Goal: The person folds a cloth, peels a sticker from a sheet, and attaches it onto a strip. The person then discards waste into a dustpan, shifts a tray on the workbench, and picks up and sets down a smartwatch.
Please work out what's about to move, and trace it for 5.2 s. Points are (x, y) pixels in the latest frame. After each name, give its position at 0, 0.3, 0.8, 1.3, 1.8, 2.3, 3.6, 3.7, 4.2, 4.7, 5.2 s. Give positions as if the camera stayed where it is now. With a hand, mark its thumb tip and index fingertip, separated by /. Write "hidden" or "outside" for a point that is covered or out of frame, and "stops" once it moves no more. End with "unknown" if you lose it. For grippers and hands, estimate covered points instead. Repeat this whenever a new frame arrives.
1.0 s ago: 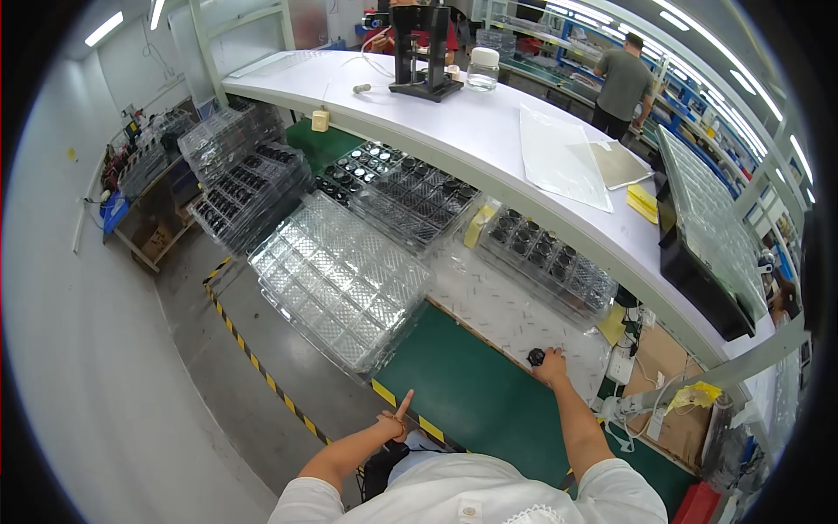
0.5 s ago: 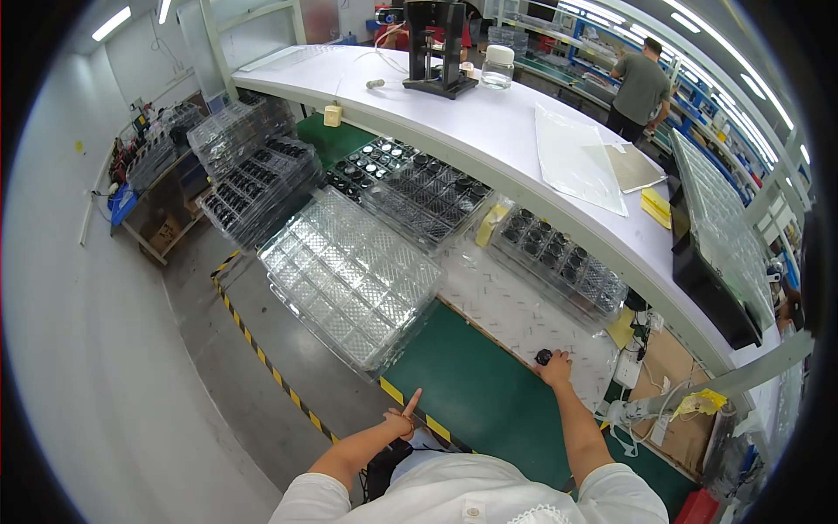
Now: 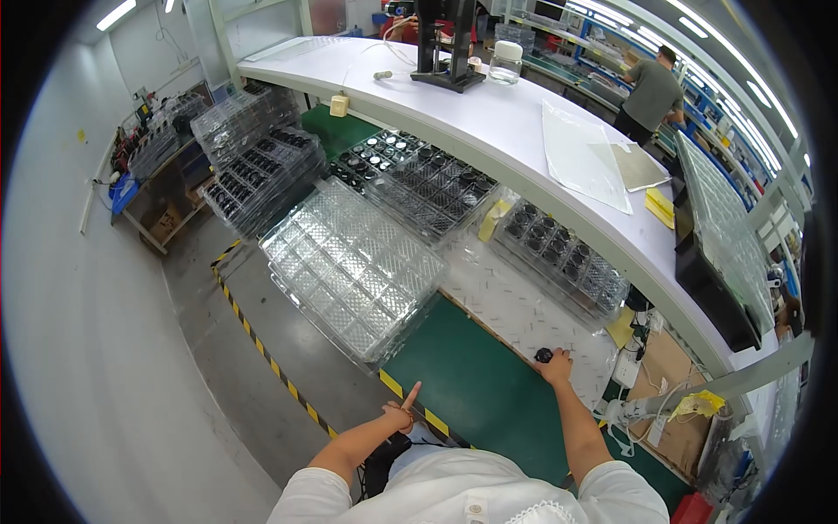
round black smartwatch: (543, 355) (543, 360) (557, 309) (563, 318) (553, 328) (538, 346) (549, 357) stops
left hand: (407, 421)/(413, 391) (405, 420)/(415, 400) (408, 419)/(421, 395) (402, 427)/(415, 411) (402, 424)/(415, 406) (401, 423)/(411, 407) outside outside outside (559, 498)/(562, 487) (390, 504)/(392, 470)
right hand: (536, 366)/(556, 353) (535, 370)/(552, 358) (549, 322)/(567, 300) (554, 332)/(574, 309) (545, 342)/(563, 322) (528, 354)/(543, 348) (546, 375)/(559, 359) (551, 376)/(559, 358) (553, 373)/(563, 351) (537, 440)/(556, 417) (551, 523)/(570, 513)

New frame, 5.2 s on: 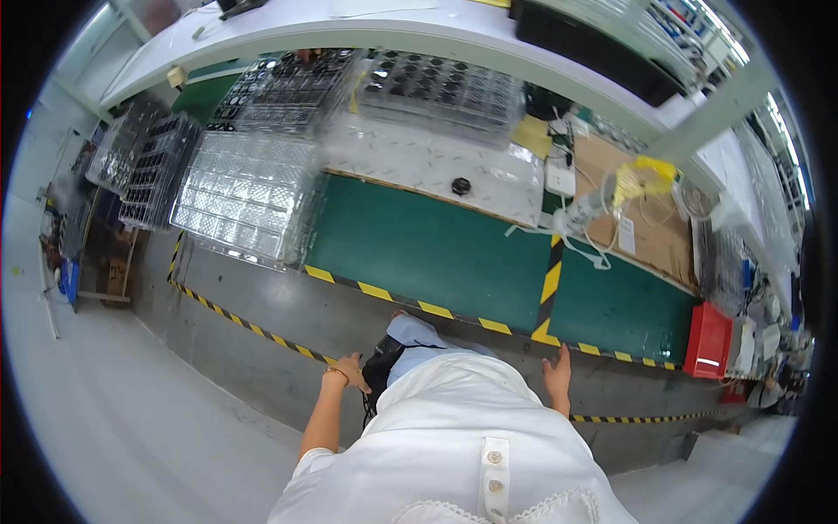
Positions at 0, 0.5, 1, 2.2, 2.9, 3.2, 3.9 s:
left hand: (366, 393)/(358, 358) (451, 407)/(443, 382) (551, 413)/(556, 398) (673, 414)/(670, 399) (657, 321)/(651, 319) (745, 351)/(740, 340) (739, 416)/(743, 407)
right hand: (545, 363)/(563, 346) (558, 456)/(564, 452) (540, 491)/(536, 491) (645, 498)/(641, 499) (689, 452)/(682, 461) (703, 455)/(699, 456) unknown

